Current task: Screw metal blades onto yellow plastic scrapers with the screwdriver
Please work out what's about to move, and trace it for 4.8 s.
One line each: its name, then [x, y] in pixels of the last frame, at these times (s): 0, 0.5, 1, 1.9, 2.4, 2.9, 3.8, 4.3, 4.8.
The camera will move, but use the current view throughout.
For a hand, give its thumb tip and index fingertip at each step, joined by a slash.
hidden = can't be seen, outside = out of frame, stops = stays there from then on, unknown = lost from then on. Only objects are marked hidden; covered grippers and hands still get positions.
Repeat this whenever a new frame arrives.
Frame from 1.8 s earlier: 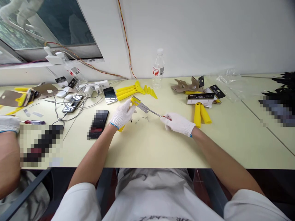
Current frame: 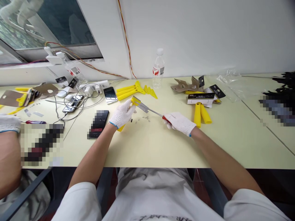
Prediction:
yellow plastic scraper: [130, 110] [130, 110] [129, 110] [129, 110] [129, 110] [128, 110] [134, 119] [132, 118] [132, 117]
red-handled screwdriver: [162, 116] [162, 115] [162, 116] [161, 116] [161, 115] [164, 112] [168, 114] stops
left hand: [135, 106]/[134, 108] [135, 106]/[135, 107] [135, 106]/[135, 107] [135, 106]/[134, 107] [135, 106]/[134, 107] [133, 106]/[134, 108] [145, 112]/[144, 113] [143, 113]/[142, 114] unknown
right hand: [161, 113]/[166, 124] [159, 116]/[167, 121] [161, 112]/[166, 124] [159, 117]/[166, 120] [158, 115]/[169, 120] [163, 113]/[171, 118] [146, 108]/[146, 109] [144, 106]/[142, 108] [142, 107]/[143, 109]

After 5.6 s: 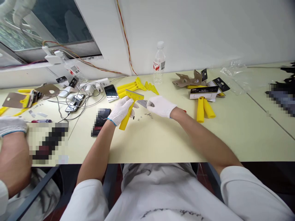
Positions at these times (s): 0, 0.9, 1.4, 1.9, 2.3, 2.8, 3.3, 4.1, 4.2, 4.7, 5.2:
red-handled screwdriver: [184, 111] [170, 102] [161, 110] [161, 111] [162, 114] [162, 111] [162, 110] [162, 111] [162, 111] [162, 109] [162, 112]
metal scraper blade: [135, 93] [129, 91] [130, 92] [131, 93] stops
left hand: [134, 100]/[135, 102] [131, 100]/[128, 103] unknown
right hand: [148, 108]/[149, 110] [171, 108]/[174, 108] [161, 112]/[166, 118] [160, 113]/[166, 117] [162, 111]/[165, 122] [162, 109]/[167, 119] [160, 112]/[167, 117] [161, 108]/[168, 119] [163, 106]/[168, 119] [160, 110]/[170, 116] [162, 107]/[167, 119]

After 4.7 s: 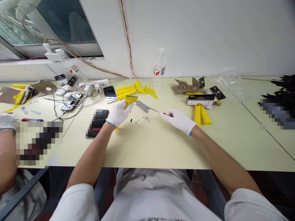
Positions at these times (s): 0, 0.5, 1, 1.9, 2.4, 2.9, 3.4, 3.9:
right hand: [158, 114]/[167, 121] [161, 112]/[165, 124] [157, 117]/[165, 122] [158, 116]/[163, 125] [158, 119]/[163, 124] [155, 122]/[162, 126] [157, 118]/[161, 125] [157, 118]/[164, 124]

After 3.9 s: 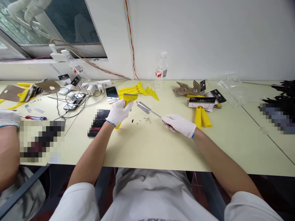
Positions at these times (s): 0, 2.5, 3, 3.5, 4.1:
yellow plastic scraper: [125, 108] hidden [128, 118] [126, 115] [127, 118]
metal scraper blade: [131, 95] [139, 105] [141, 105] stops
right hand: [159, 119]/[165, 125] [143, 111]/[144, 106] [146, 108]/[147, 105] unknown

